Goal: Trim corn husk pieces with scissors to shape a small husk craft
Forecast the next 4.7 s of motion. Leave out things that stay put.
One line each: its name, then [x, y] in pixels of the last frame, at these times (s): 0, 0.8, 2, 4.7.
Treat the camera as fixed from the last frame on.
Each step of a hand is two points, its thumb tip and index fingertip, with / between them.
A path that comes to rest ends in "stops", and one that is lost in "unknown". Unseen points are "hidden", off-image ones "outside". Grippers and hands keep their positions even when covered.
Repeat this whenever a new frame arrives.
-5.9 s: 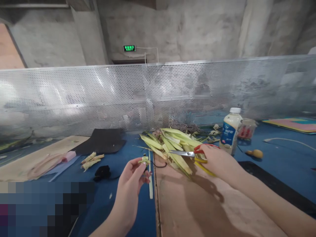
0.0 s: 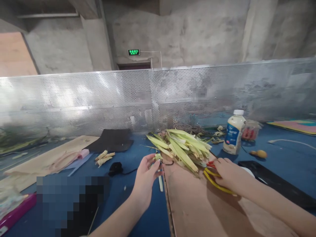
scissors with red and yellow handles: [208, 169] [208, 156] hidden [186, 175]
small corn husk craft: [158, 157] [159, 156] [149, 149] [147, 149]
left hand: [160, 160]/[157, 156] [160, 157]/[155, 146] [152, 150]/[149, 149] [150, 150]/[147, 151]
right hand: [220, 176]/[215, 170] [204, 162]/[204, 157] unknown

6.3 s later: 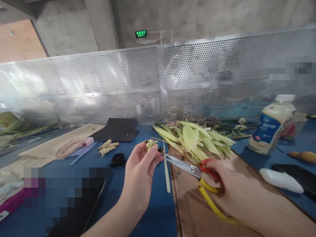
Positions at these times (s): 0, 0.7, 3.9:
small corn husk craft: [152, 144] [151, 144] [159, 149]
left hand: [156, 146]/[152, 146] [157, 146]/[152, 145] [161, 150]/[159, 143]

